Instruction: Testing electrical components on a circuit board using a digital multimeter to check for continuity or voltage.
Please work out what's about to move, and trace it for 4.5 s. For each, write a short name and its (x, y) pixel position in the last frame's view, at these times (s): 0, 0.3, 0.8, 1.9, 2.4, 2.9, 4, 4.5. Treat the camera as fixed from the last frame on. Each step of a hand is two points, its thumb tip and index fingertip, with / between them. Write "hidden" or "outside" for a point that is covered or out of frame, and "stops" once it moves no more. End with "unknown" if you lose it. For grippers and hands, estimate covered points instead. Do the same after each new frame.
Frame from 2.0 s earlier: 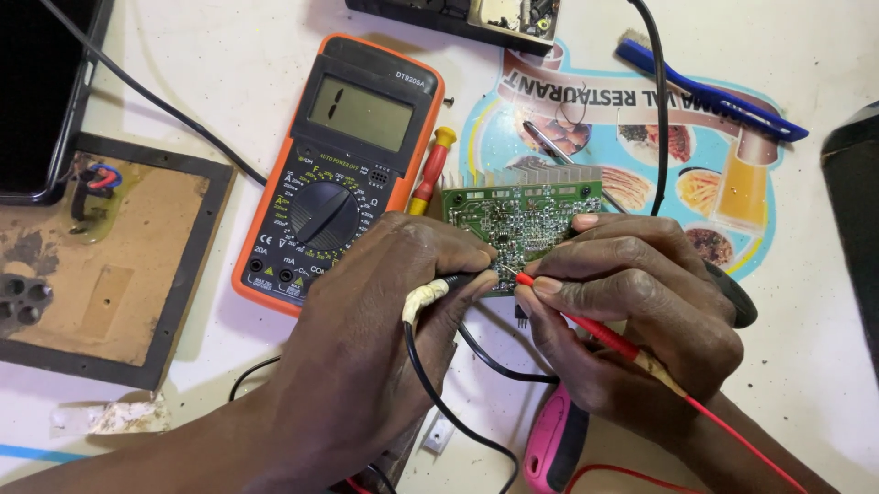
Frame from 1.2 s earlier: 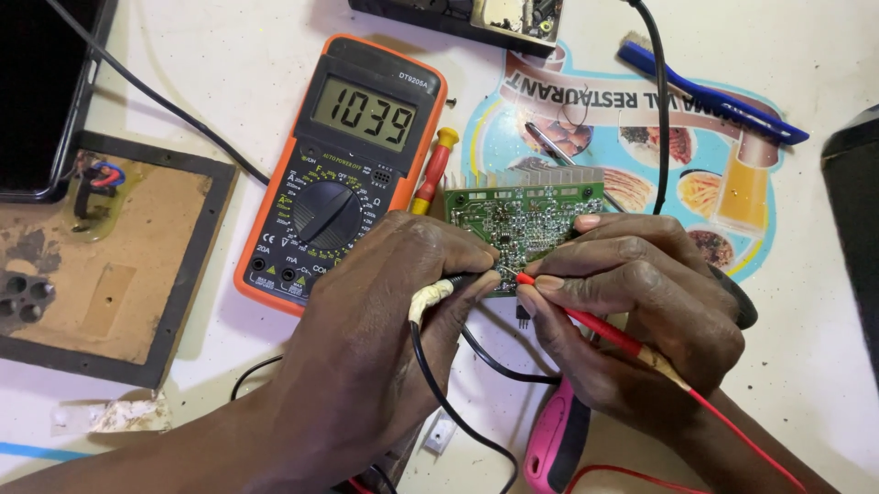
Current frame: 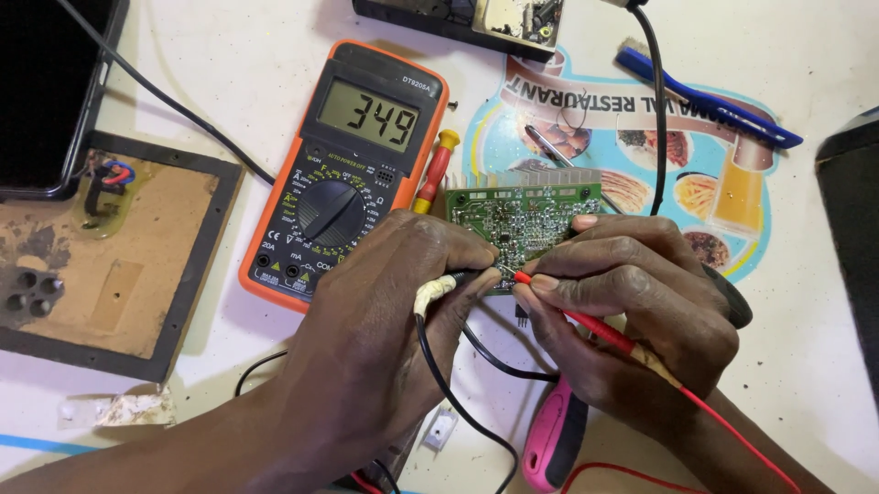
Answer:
red multimeter probe: (591, 324) (591, 325) (593, 324) (638, 314) (577, 341) (575, 338) (628, 312) (613, 301)
black multimeter probe: (455, 281) (454, 281) (455, 283) (444, 290) (447, 286) (448, 286) (452, 288) (464, 330)
left hand: (487, 282)/(491, 264) (491, 283)/(490, 268) (492, 283)/(492, 270) (489, 287)/(482, 271) (490, 284)/(482, 264) (483, 285)/(484, 268) (490, 280)/(486, 265) (485, 329)/(501, 304)
right hand: (518, 280)/(548, 305) (515, 282)/(550, 306) (522, 286)/(553, 302) (581, 273)/(605, 258) (524, 305)/(537, 312) (525, 307)/(533, 310) (570, 276)/(602, 276) (555, 254)/(575, 257)

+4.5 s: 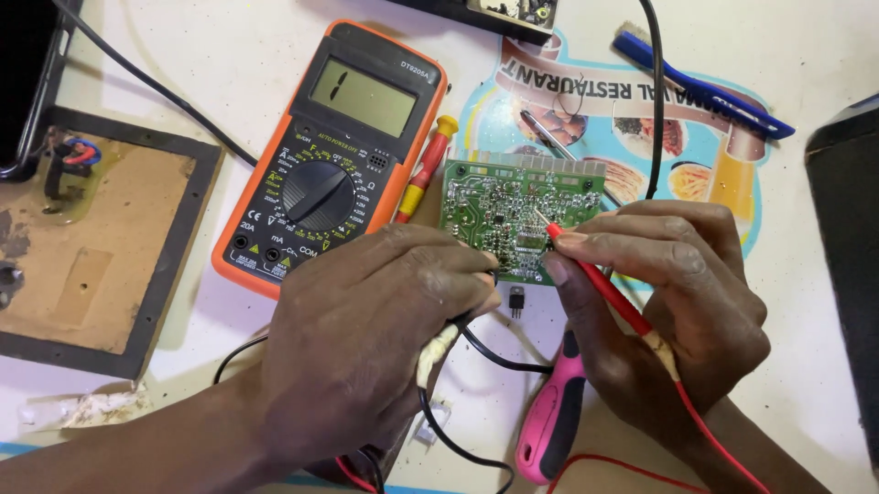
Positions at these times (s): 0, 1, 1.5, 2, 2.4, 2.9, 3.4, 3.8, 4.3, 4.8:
red multimeter probe: (610, 292) (600, 305) (638, 290) (650, 284) (622, 291) (610, 291) stops
black multimeter probe: (457, 324) (478, 318) (491, 316) stops
green circuit board: (521, 222) (499, 222) (525, 229) (536, 231) (529, 232) (525, 234) stops
left hand: (480, 323)/(496, 296) (476, 362)/(465, 357) (487, 358)/(496, 320) (484, 358)/(487, 334) (489, 352)/(488, 330) (493, 357)/(482, 348) (489, 356)/(483, 342) (492, 348)/(481, 346) stops
right hand: (550, 244)/(571, 247) (534, 291)/(545, 285) (582, 275)/(597, 259) (591, 272)/(599, 259) (561, 278)/(552, 273) (548, 278)/(547, 274) (545, 277)/(547, 279) (549, 271)/(553, 269) (546, 272)/(552, 270) (544, 268)/(546, 270)

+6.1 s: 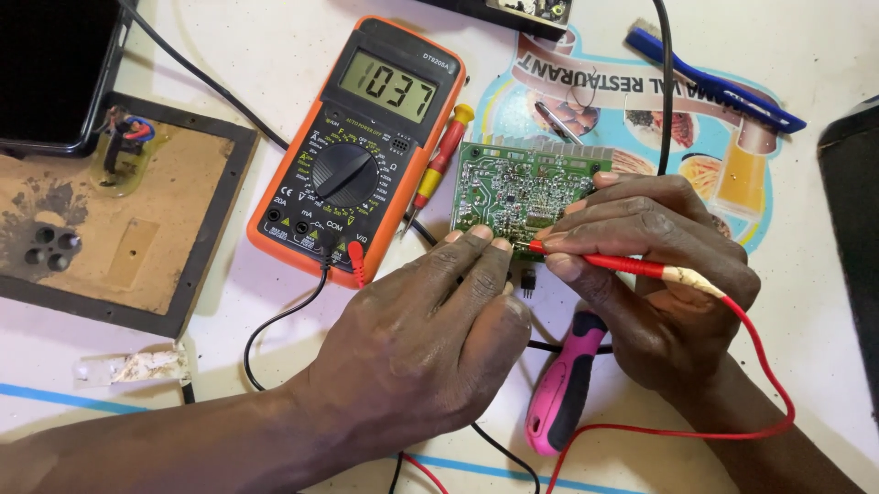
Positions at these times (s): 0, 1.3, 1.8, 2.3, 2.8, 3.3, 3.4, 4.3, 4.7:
left hand: (508, 311)/(496, 315) (498, 306)/(494, 299) (499, 304)/(494, 302) (497, 300)/(491, 309) (495, 297)/(487, 313) (491, 293)/(488, 315) (492, 291)/(486, 314) (488, 280)/(483, 315) (491, 279)/(486, 311)
right hand: (553, 251)/(558, 254) (551, 247)/(554, 250) (553, 248)/(559, 250) (552, 237)/(555, 241) (551, 236)/(556, 239) (546, 235)/(555, 236) (546, 235)/(554, 238) (551, 231)/(562, 238) (551, 231)/(561, 236)

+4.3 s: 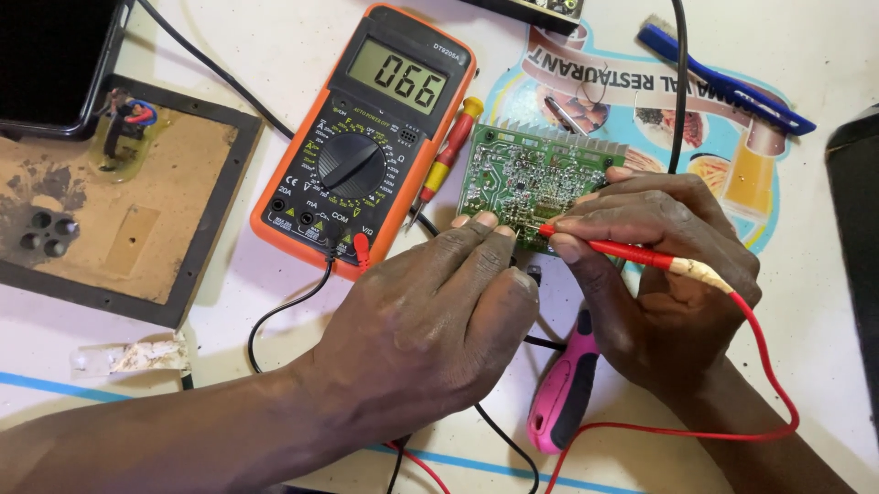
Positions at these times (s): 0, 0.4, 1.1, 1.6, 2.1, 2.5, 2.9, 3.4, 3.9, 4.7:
red multimeter probe: (621, 250) (622, 250) (618, 245) (633, 248) (682, 243) (633, 210) (624, 236) (605, 257) (619, 256) (606, 262)
black multimeter probe: (512, 265) (513, 263) (511, 261) (514, 261) (498, 247) (494, 221) (496, 251) (495, 242) (490, 278) (491, 264)
green circuit board: (540, 189) (541, 189) (538, 187) (545, 190) (540, 176) (538, 156) (543, 165) (542, 165) (538, 182) (536, 177)
left hand: (499, 273)/(492, 309) (501, 273)/(495, 304) (497, 269)/(496, 304) (504, 278)/(499, 293) (498, 270)/(486, 284) (487, 263)/(504, 251) (471, 274)/(518, 254) (506, 263)/(512, 224) (509, 288)/(504, 283) (499, 272)/(507, 265)
right hand: (561, 225)/(572, 233) (561, 226)/(571, 231) (557, 222)/(564, 227) (570, 230)/(576, 232) (629, 211)/(618, 202) (547, 236)/(622, 164) (551, 230)/(587, 189) (556, 226)/(551, 208) (551, 238)/(574, 216) (555, 227)/(536, 207)

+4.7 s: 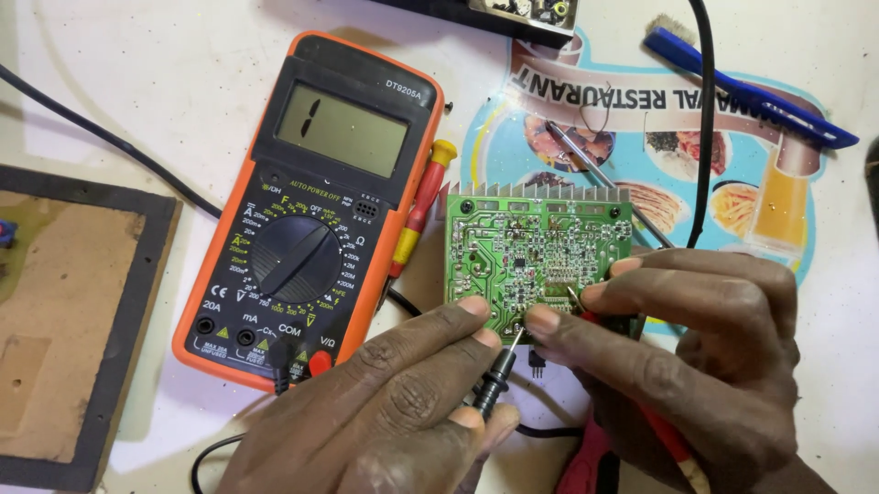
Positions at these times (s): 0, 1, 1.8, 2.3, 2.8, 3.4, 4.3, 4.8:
red multimeter probe: (641, 394) (715, 355) (773, 332) (795, 306) (749, 332) (722, 340) (729, 350) (728, 350)
black multimeter probe: (488, 394) (494, 394) (502, 402) (590, 360) (520, 344) (539, 371) (548, 358) (555, 363)
green circuit board: (538, 268) (540, 283) (540, 295) (539, 291) (528, 282) (527, 278) (532, 282) (533, 286)
left hand: (498, 399)/(510, 404) (509, 433)/(520, 409) (527, 405)/(500, 429) (561, 427)/(546, 426) (517, 398)/(532, 369) (540, 402)/(527, 384) (527, 401)/(531, 384) (554, 396)/(549, 373)
right hand: (568, 335)/(541, 308) (613, 314)/(666, 292) (695, 305)/(701, 269) (737, 290)/(724, 263) (692, 317)/(700, 279) (659, 314)/(670, 295) (653, 325)/(654, 304) (628, 321)/(638, 305)

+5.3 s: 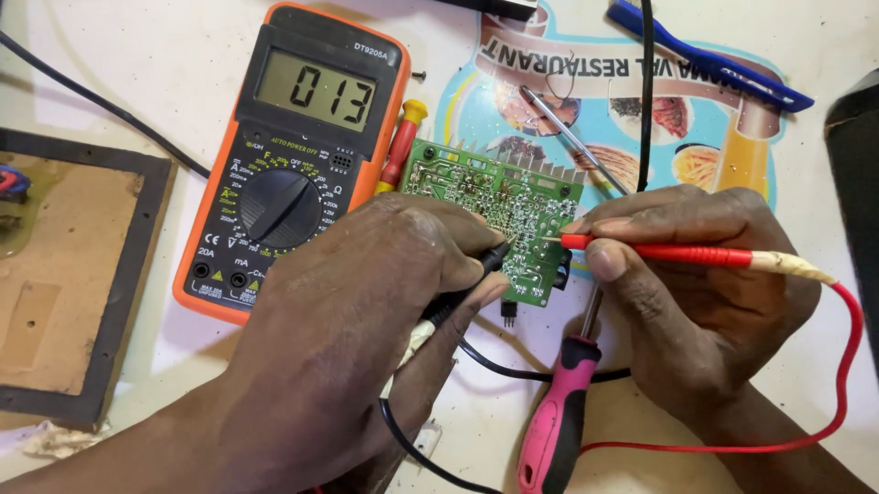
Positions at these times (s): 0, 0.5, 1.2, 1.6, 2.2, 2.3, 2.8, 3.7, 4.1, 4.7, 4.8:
red multimeter probe: (673, 252) (662, 267) (656, 268) (673, 246) (655, 262) stops
left hand: (495, 292)/(493, 287) (497, 291)/(488, 287) (485, 273)/(478, 291) (500, 283)/(485, 278) (499, 278)/(483, 280) (501, 277)/(483, 279) (484, 268)/(484, 277) (498, 270)/(474, 274) (497, 266)/(482, 276) (493, 262)/(474, 272) (494, 266)/(474, 272)
right hand: (599, 244)/(629, 234) (583, 250)/(588, 243) (579, 259)/(589, 244) (595, 241)/(613, 228) (581, 250)/(592, 239) (582, 248)/(594, 237) (573, 249)/(592, 240) (585, 250)/(599, 241) (580, 259)/(601, 245) stops

